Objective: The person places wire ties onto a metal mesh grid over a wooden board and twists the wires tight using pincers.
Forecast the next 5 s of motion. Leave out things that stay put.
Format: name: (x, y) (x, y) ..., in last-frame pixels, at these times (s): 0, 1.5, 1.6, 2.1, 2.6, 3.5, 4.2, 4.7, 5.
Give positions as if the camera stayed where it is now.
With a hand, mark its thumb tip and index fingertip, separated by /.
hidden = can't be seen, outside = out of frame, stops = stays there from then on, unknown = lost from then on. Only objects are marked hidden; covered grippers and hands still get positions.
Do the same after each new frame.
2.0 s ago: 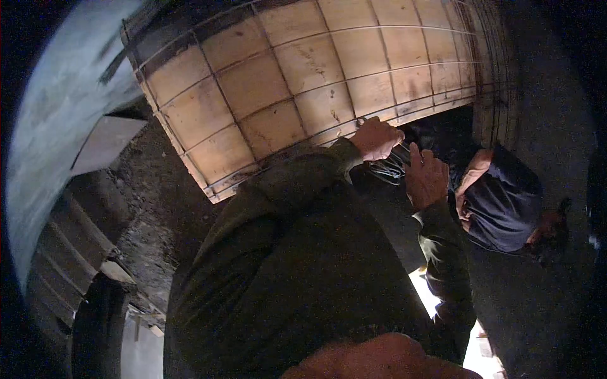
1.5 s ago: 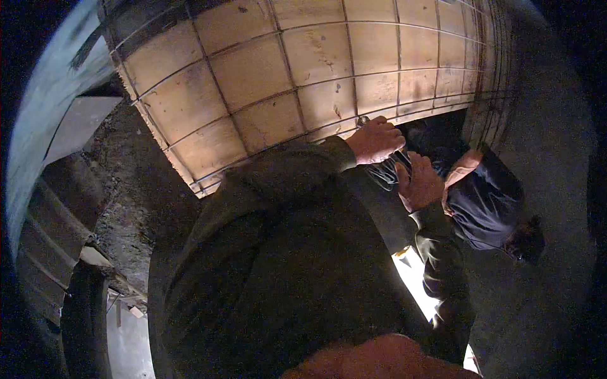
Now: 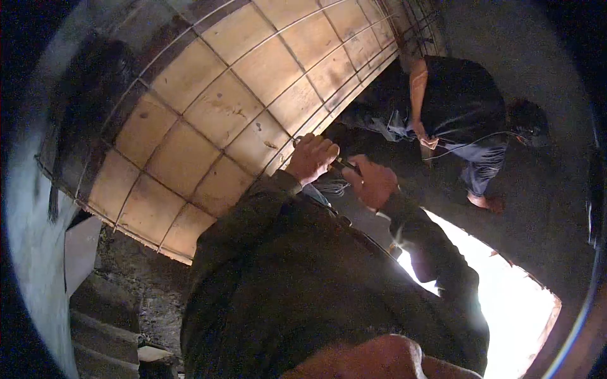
long-handled metal pincers: (332, 159) (328, 162) (330, 165) (335, 162) (326, 159) (326, 154) (325, 156) (324, 155) (333, 147)
left hand: (330, 158)/(331, 153) (330, 155)/(332, 148) (331, 157)/(331, 151) (330, 156)/(332, 148) (310, 147)/(311, 151) (307, 137)/(316, 141) (306, 138)/(315, 142) (301, 137)/(314, 143) (306, 170)/(298, 161)
right hand: (342, 180)/(346, 174) (344, 163)/(352, 174) (346, 168)/(350, 188) (349, 177)/(357, 161) (341, 181)/(341, 170) (353, 171)/(347, 156) (350, 185)/(339, 162) (352, 173)/(354, 160) (359, 172)/(368, 169)

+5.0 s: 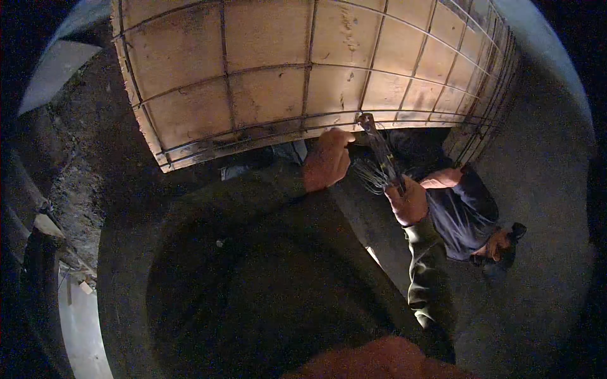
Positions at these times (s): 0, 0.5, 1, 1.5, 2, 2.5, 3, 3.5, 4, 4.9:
long-handled metal pincers: (381, 150) (386, 159) (394, 158) (390, 161) (395, 156) (388, 157) (396, 152) (383, 164) (385, 164) (388, 163)
left hand: (350, 149)/(350, 136) (385, 151)/(400, 140) (385, 146)/(393, 137) (391, 150)/(401, 140) (392, 149)/(400, 141) (389, 149)/(408, 143) (396, 144)/(403, 135) (384, 155)/(394, 145) (390, 147)/(399, 139) (374, 152)/(382, 145)
right hand: (387, 187)/(395, 191) (385, 188)/(387, 193) (402, 179)/(411, 177) (405, 177)/(396, 193) (405, 179)/(418, 170) (404, 177)/(394, 182) (411, 175)/(423, 165) (402, 181)/(384, 199) (406, 180)/(397, 192) (407, 186)/(407, 190)

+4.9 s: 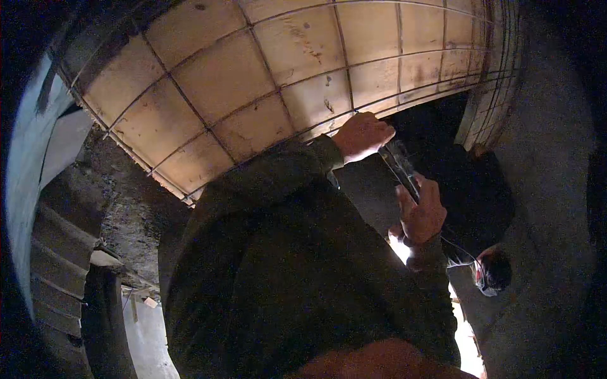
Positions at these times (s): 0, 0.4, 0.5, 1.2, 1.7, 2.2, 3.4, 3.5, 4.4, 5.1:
long-handled metal pincers: (391, 159) (380, 168) (380, 168) (362, 162) (356, 143) (332, 146) (279, 207) (278, 199) (231, 126) (228, 121)
left hand: (377, 148)/(384, 139) (381, 159)/(386, 152) (379, 159)/(385, 152) (366, 161)/(384, 154) (345, 152)/(351, 145) (334, 160)/(340, 152) (261, 232)/(258, 211) (269, 228)/(263, 203) (211, 122)/(204, 104) (374, 228)/(389, 200)
right hand: (410, 184)/(415, 184) (403, 190)/(392, 201) (402, 193)/(393, 201) (360, 194)/(361, 182) (408, 192)/(418, 176) (343, 159)/(350, 146) (331, 193)/(336, 177) (342, 204)/(363, 184) (353, 266)/(389, 237) (310, 267)/(344, 239)

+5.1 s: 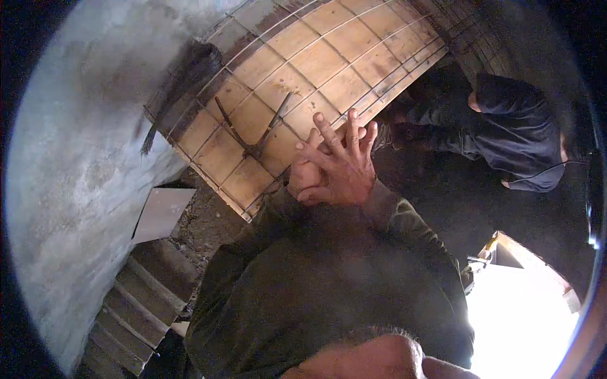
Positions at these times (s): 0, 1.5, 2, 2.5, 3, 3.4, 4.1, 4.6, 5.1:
left hand: (330, 141)/(353, 132) (315, 153)/(328, 134) (325, 165)/(329, 178) (340, 198)/(339, 175) (325, 201)/(338, 175) (328, 187)/(341, 166) (332, 186)/(336, 162) (246, 153)/(239, 139) (243, 148)/(229, 137)
right hand: (303, 201)/(298, 147) (294, 203)/(302, 132) (308, 228)/(307, 162) (315, 228)/(295, 174) (317, 234)/(293, 182) (318, 227)/(299, 175) (325, 211)/(310, 164) (435, 147)/(427, 82) (409, 137)/(397, 77)

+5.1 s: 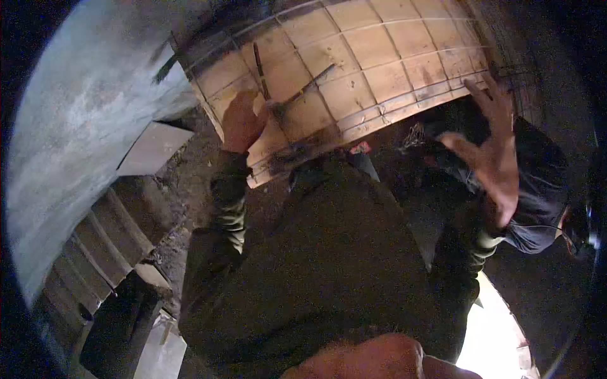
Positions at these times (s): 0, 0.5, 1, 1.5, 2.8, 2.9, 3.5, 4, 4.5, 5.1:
long-handled metal pincers: (280, 95) (279, 92) (338, 80) (390, 82) (402, 111) (402, 111) (401, 112) (402, 105) (406, 98) (411, 109)
left hand: (271, 102)/(259, 87) (270, 77)/(255, 70) (310, 81)/(317, 68) (383, 94)/(398, 85) (387, 120)/(392, 123) (388, 120)/(392, 124) (383, 117)/(391, 120) (398, 109)/(400, 92) (407, 100)/(402, 90) (404, 105)/(401, 85)
right hand: (467, 157)/(474, 97) (399, 92)/(410, 66) (367, 43)/(364, 36) (422, 61)/(383, 74) (408, 117)/(402, 109) (409, 117)/(402, 108) (403, 125)/(412, 114) (405, 118)/(407, 118) (407, 100)/(403, 76) (409, 107)/(423, 121)

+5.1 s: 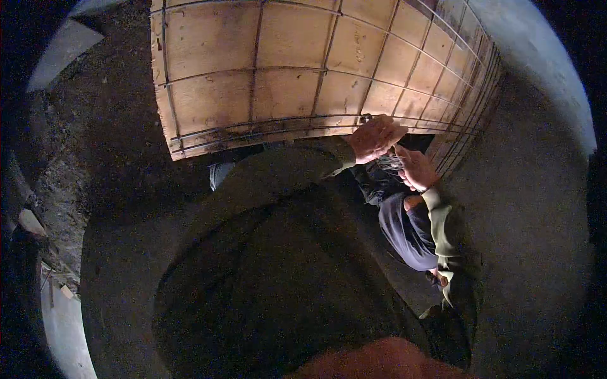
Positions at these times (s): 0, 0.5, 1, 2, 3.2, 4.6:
long-handled metal pincers: (391, 147) (394, 147) (386, 156) (390, 155) (358, 133) (368, 153)
left hand: (391, 144)/(404, 130) (392, 142)/(398, 135) (386, 141)/(396, 132) (377, 150)/(386, 140) (351, 119)/(344, 108) (413, 82)/(414, 81)
right hand: (395, 151)/(395, 164) (399, 161)/(415, 148) (400, 156)/(388, 184) (391, 172)/(405, 168) (352, 161)/(351, 145) (393, 187)/(396, 172)

